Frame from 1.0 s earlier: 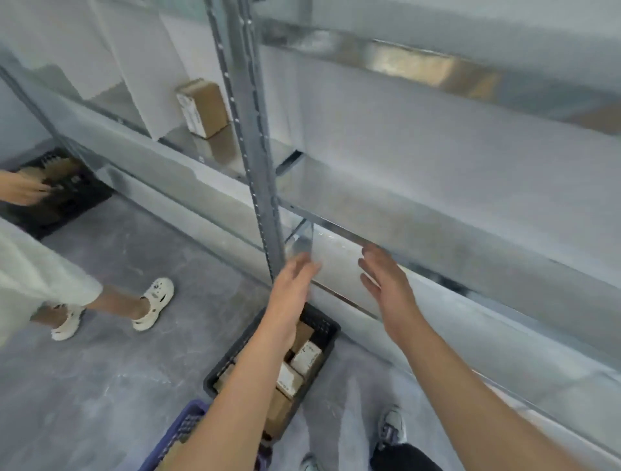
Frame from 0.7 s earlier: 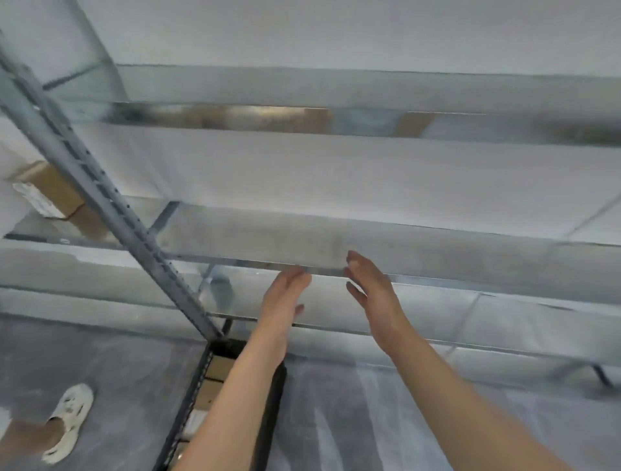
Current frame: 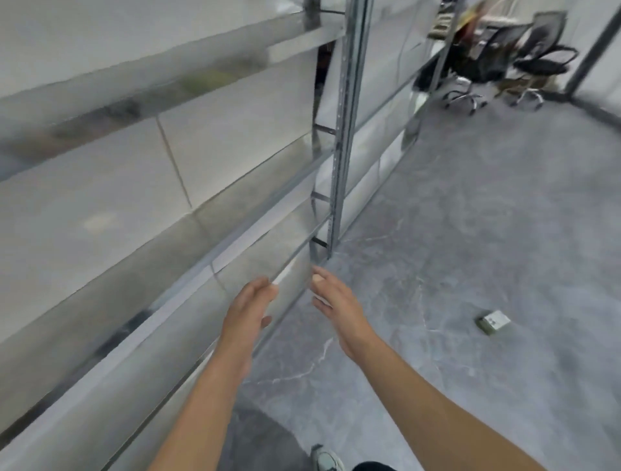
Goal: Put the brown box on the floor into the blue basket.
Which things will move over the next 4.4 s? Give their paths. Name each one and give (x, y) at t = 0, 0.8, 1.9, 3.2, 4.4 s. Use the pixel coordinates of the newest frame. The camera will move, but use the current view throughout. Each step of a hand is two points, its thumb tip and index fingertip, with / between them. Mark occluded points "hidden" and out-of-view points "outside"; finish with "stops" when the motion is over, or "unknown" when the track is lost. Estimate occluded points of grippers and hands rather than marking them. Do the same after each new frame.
small brown cardboard box with white label: (493, 321) (493, 321) (493, 321) (495, 321) (536, 273)
left hand: (273, 284)/(271, 276) (489, 315)/(486, 311) (565, 256)/(559, 257) (505, 306)/(495, 303) (547, 256)/(541, 252)
right hand: (313, 279)/(310, 268) (545, 344)/(536, 338) (598, 278)/(598, 286) (513, 318)/(516, 326) (550, 262)/(554, 262)

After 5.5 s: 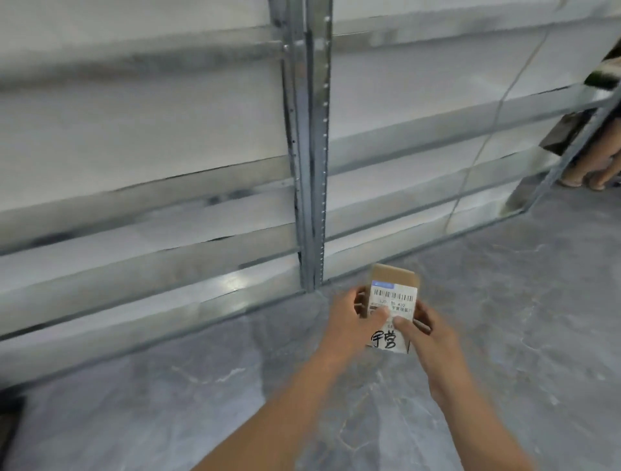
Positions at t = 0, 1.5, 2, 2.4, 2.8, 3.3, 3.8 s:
small brown cardboard box with white label: (392, 309) outside outside outside outside outside outside
left hand: (385, 310)/(383, 296) outside outside outside outside outside outside
right hand: (395, 321)/(401, 299) outside outside outside outside outside outside

